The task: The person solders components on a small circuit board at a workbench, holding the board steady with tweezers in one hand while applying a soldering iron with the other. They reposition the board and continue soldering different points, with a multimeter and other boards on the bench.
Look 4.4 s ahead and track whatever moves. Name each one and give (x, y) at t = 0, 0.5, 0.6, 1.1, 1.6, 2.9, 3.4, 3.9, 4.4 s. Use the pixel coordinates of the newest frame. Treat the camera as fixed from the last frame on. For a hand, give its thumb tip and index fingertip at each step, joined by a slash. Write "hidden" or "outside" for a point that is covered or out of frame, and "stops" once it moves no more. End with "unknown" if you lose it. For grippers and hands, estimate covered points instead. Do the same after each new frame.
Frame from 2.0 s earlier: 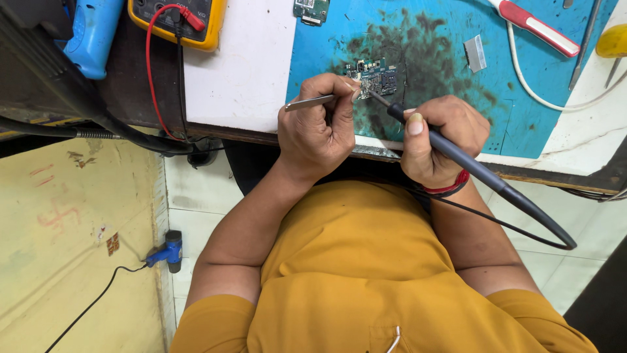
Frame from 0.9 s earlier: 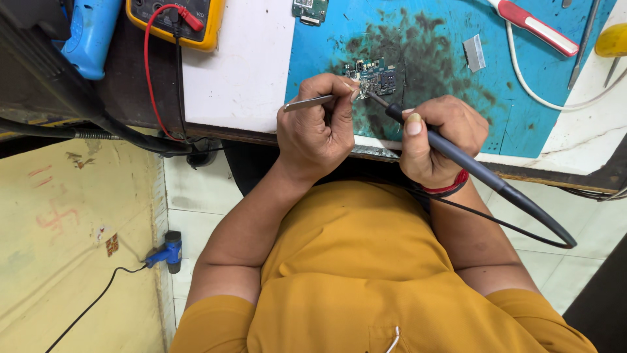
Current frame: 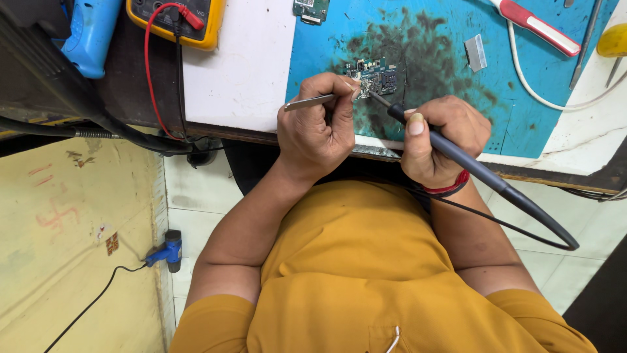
soldering iron with dark grey handle: (452, 150) (452, 151) (450, 150) (424, 138) (391, 119) (453, 146) stops
right hand: (414, 110)/(420, 119) (413, 111)/(420, 118) (414, 111)/(420, 120) (404, 97)/(404, 84) (383, 99)/(374, 69) (417, 109)/(425, 115) stops

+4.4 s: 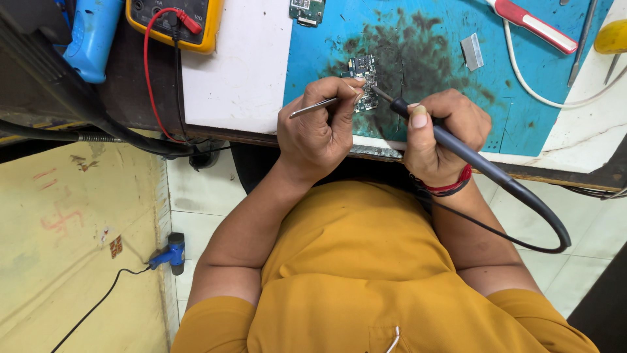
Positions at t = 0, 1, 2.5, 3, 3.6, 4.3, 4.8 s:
soldering iron with dark grey handle: (454, 144) (452, 119) (459, 139) stops
right hand: (415, 106)/(422, 114) (428, 102)/(448, 90) (426, 108)/(430, 114) stops

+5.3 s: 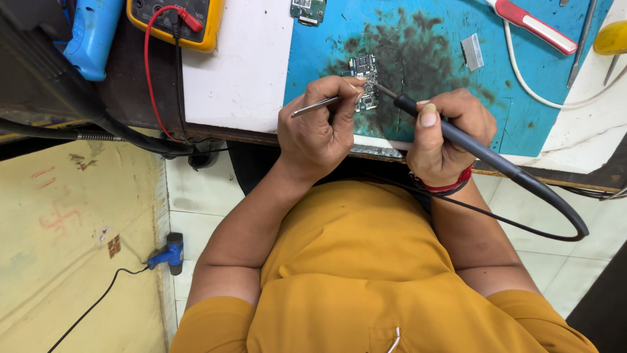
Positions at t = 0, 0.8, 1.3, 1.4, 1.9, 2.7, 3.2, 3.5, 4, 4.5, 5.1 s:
soldering iron with dark grey handle: (460, 138) (458, 137) (458, 137) (458, 137) (459, 137) (459, 137) (461, 140) (456, 139) (455, 140) (455, 140) (430, 112)
metal tweezers: (324, 103) (324, 103) (324, 103) (324, 103) (325, 103) (325, 103) (325, 105) (327, 104) (326, 103) (325, 104) (294, 92)
left hand: (359, 91)/(349, 88) (359, 91)/(349, 88) (360, 91)/(349, 88) (360, 93)/(349, 89) (360, 92)/(350, 88) (360, 91)/(349, 88) (360, 91)/(349, 88) (361, 92)/(351, 88) (362, 92)/(350, 88) (362, 92)/(351, 88) (339, 84)/(323, 75)
right hand: (427, 106)/(432, 112) (427, 104)/(431, 110) (425, 103)/(432, 110) (428, 104)/(432, 112) (428, 104)/(432, 110) (427, 103)/(431, 111) (430, 106)/(432, 112) (424, 109)/(431, 111) (424, 108)/(430, 113) (425, 110)/(431, 112) (403, 90)/(408, 77)

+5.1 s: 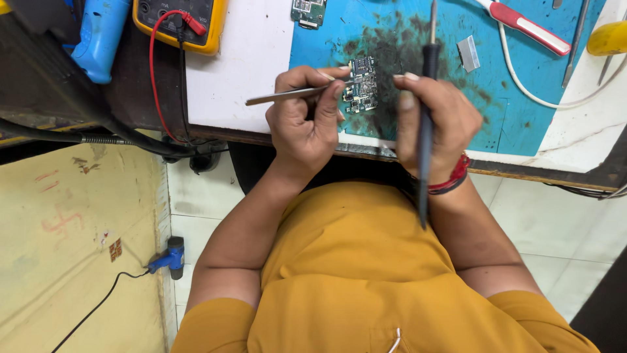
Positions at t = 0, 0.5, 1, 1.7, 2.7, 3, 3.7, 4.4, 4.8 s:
soldering iron with dark grey handle: (427, 113) (400, 103) (433, 113) (438, 138) (435, 139) stops
metal tweezers: (294, 94) (294, 87) (297, 86) (312, 92) (308, 93) (308, 93) (308, 94) stops
left hand: (338, 86)/(322, 78) (336, 82)/(322, 72) (339, 79)/(328, 71) (346, 80)/(342, 75) (343, 82)/(337, 74) (344, 83)/(338, 76) (344, 83)/(338, 76) (344, 82)/(338, 75) (345, 85)/(337, 80)
right hand: (401, 92)/(405, 78) (379, 97)/(385, 64) (407, 96)/(427, 67) (404, 108)/(406, 106) (400, 110)/(406, 108) (401, 112)/(405, 110) (401, 113)/(407, 111) (402, 109)/(406, 107) (399, 114)/(404, 110)

